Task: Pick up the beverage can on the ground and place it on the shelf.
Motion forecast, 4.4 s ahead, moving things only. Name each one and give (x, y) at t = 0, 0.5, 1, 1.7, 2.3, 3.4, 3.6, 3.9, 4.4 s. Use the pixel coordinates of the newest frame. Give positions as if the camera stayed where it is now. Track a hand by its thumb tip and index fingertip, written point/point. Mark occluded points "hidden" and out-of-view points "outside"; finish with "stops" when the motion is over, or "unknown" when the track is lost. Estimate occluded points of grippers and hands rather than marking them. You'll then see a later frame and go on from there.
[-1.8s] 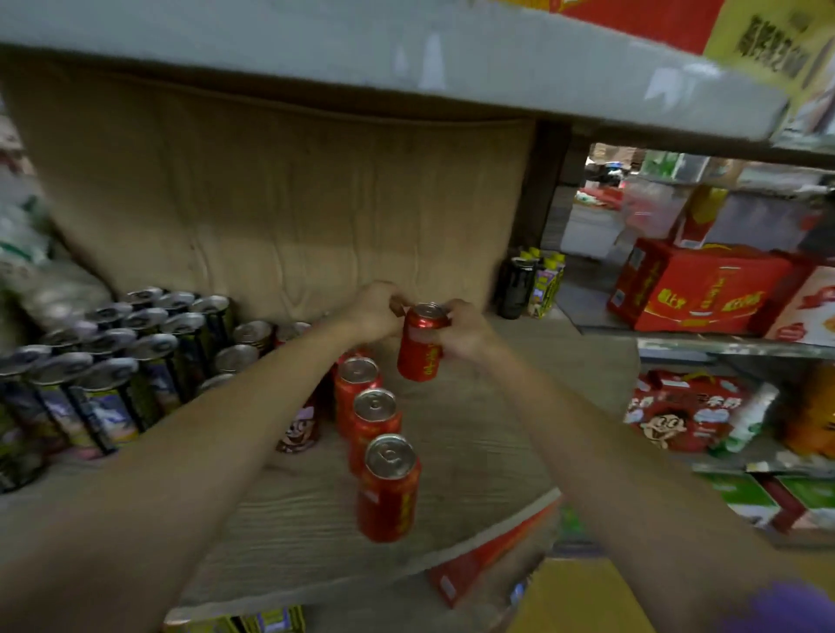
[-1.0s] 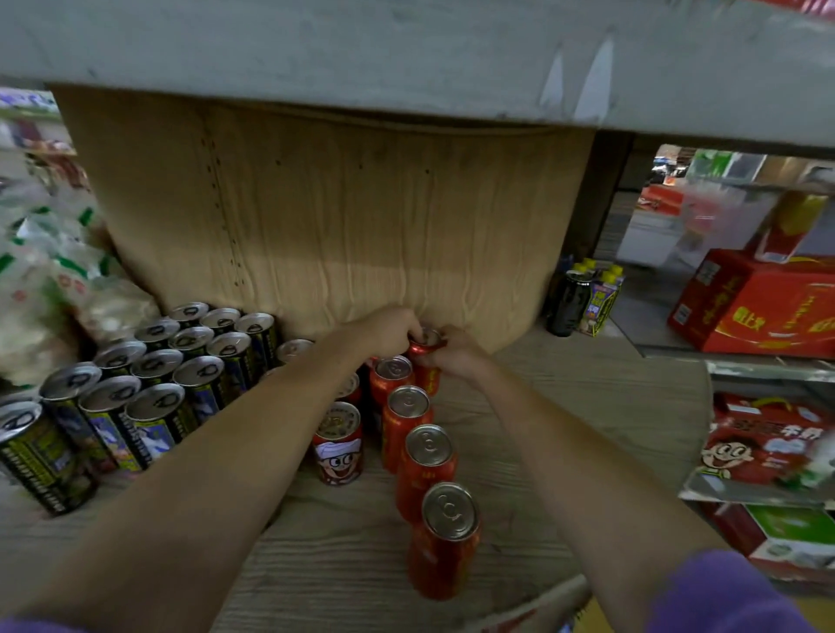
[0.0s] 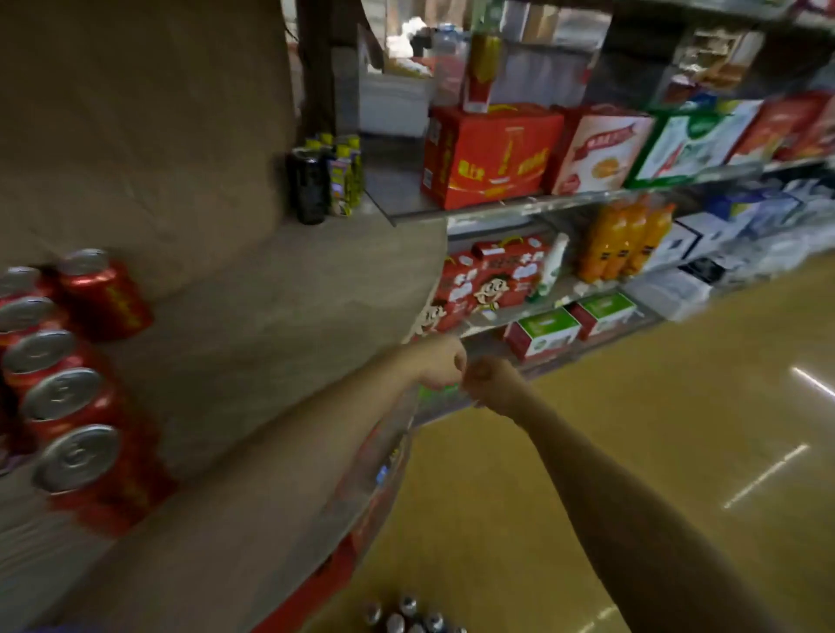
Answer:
red beverage can: hidden outside outside outside outside (428, 528) (448, 467) (460, 385) (426, 343)
left hand: (448, 374)/(448, 384) (470, 526)/(473, 530) (430, 631)/outside outside outside (449, 510)/(425, 514) (471, 450)/(445, 459) (482, 359)/(451, 371) (435, 291)/(399, 336)
right hand: (468, 385)/(471, 393) (506, 520)/(498, 516) outside outside outside (439, 558)/(427, 515) (460, 509)/(438, 462) (473, 420)/(445, 375) (427, 376)/(408, 332)

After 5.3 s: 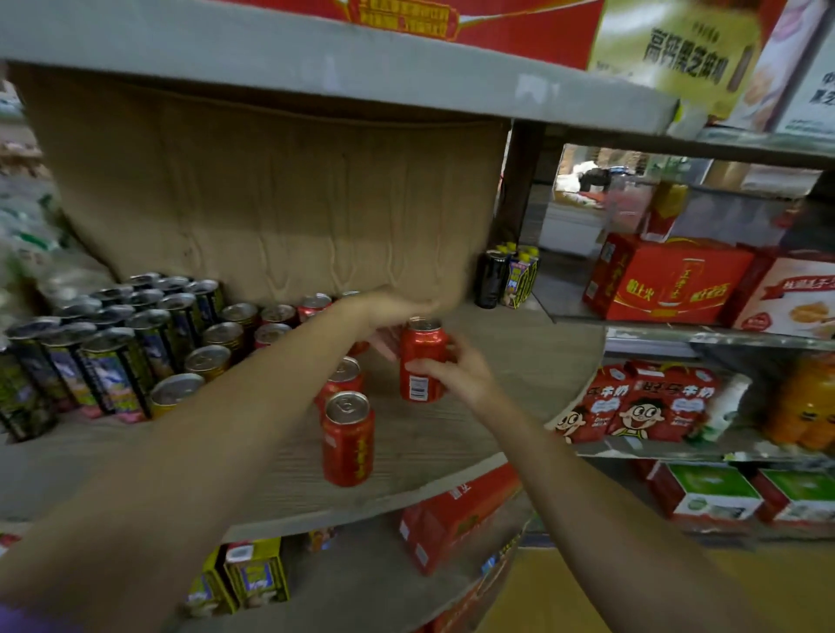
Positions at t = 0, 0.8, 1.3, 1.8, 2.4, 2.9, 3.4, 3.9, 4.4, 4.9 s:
red beverage can: (423, 360) (383, 338) (370, 342) (364, 343) (358, 334) stops
left hand: (440, 308)/(421, 326) (383, 336)/(394, 307) (364, 328)/(367, 310) (367, 317)/(372, 312) (461, 387)/(469, 400) unknown
right hand: (403, 369)/(429, 341) (375, 363)/(395, 336) (368, 363)/(376, 337) (373, 362)/(382, 343) (478, 410)/(481, 411) outside outside outside outside outside

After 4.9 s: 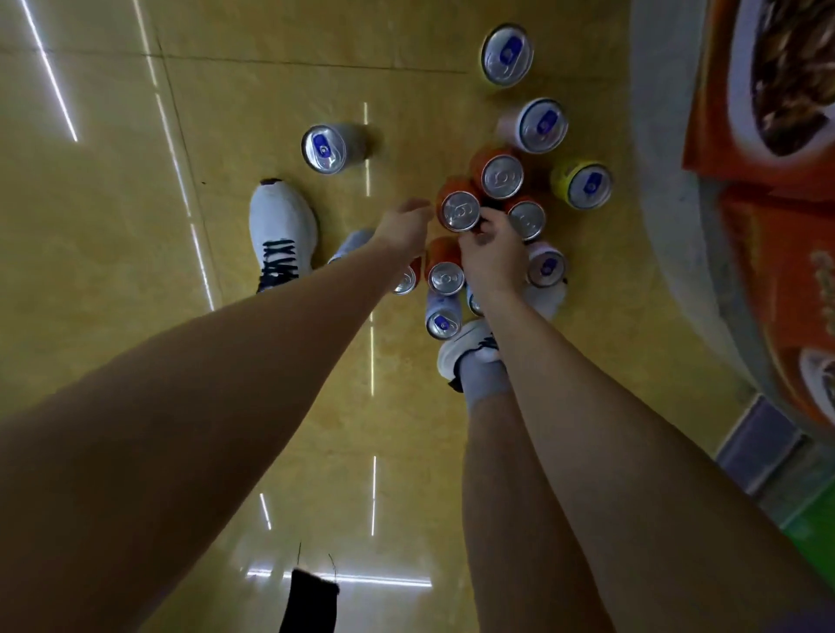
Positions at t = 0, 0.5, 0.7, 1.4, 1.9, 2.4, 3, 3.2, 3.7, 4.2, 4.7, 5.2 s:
left hand: (427, 215)/(432, 207) (385, 210)/(399, 204) (367, 219)/(389, 207) unknown
right hand: (465, 230)/(472, 213) (440, 215)/(483, 186) (430, 222)/(473, 205) unknown

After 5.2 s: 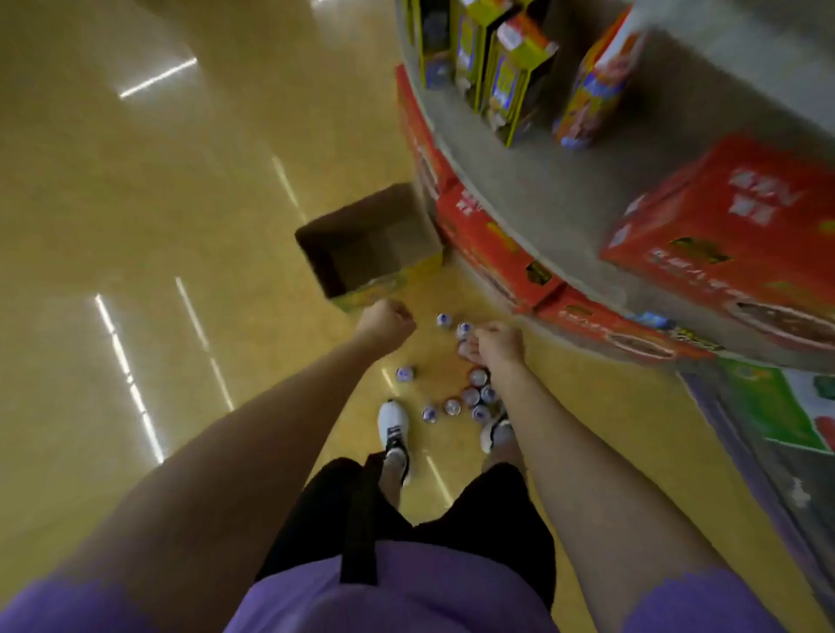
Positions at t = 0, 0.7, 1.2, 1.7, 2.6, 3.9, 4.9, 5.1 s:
red beverage can: (465, 351) (465, 351) (465, 351) (461, 350) (450, 302) outside outside outside
left hand: (409, 328)/(412, 331) (447, 376)/(449, 373) (455, 362)/(456, 361) (445, 367)/(447, 362) (448, 333)/(438, 296) outside outside outside
right hand: (479, 337)/(474, 337) (480, 366)/(474, 366) (472, 358)/(474, 349) (456, 357)/(468, 348) (435, 318)/(449, 297) outside outside outside

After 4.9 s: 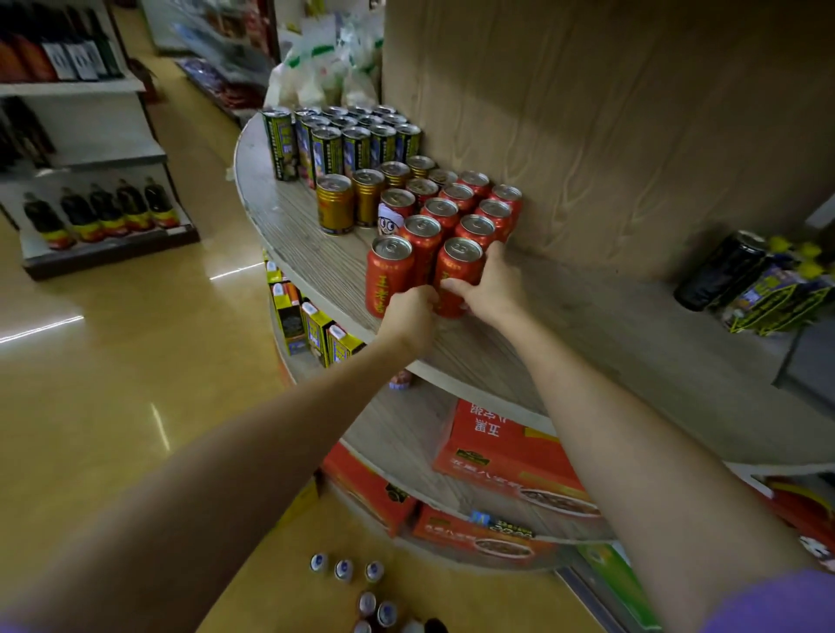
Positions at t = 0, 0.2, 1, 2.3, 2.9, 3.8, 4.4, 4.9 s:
red beverage can: (368, 604) (368, 604) (368, 604) (368, 604) (365, 603) (330, 596) (304, 533) (396, 450)
left hand: (425, 311)/(437, 303) (418, 308)/(430, 300) (366, 399)/(369, 410) (326, 603)/(328, 599) (357, 598)/(355, 603) (311, 591)/(328, 610) (304, 516)/(309, 501) (374, 474)/(397, 424)
right hand: (438, 282)/(479, 249) (437, 278)/(481, 242) (401, 412)/(402, 411) (359, 576)/(361, 577) (365, 602)/(375, 604) (321, 606)/(328, 594) (293, 512)/(315, 507) (375, 417)/(409, 427)

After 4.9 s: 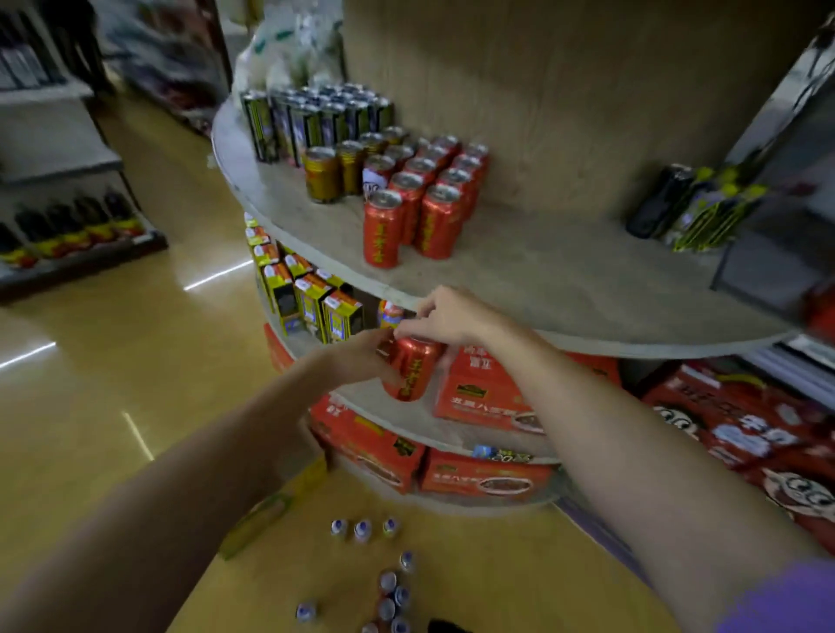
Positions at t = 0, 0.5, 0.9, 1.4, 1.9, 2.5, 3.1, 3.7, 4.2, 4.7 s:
red beverage can: (411, 365) (430, 278) (410, 243) (417, 245) (421, 242) (421, 240) (421, 240) hidden hidden hidden
left hand: (396, 386)/(408, 348) (437, 302)/(433, 267) (409, 264)/(414, 223) (381, 205)/(389, 201) (374, 206)/(393, 202) (374, 313)/(374, 317) (393, 459)/(391, 460) (374, 542)/(377, 540) (360, 600)/(360, 602) (350, 619)/(360, 622)
right hand: (393, 332)/(421, 339) (433, 242)/(443, 259) (406, 232)/(425, 215) (404, 235)/(438, 232) (407, 233)/(437, 230) (413, 331)/(405, 330) (424, 499)/(422, 499) (385, 586)/(390, 582) outside (369, 617)/outside

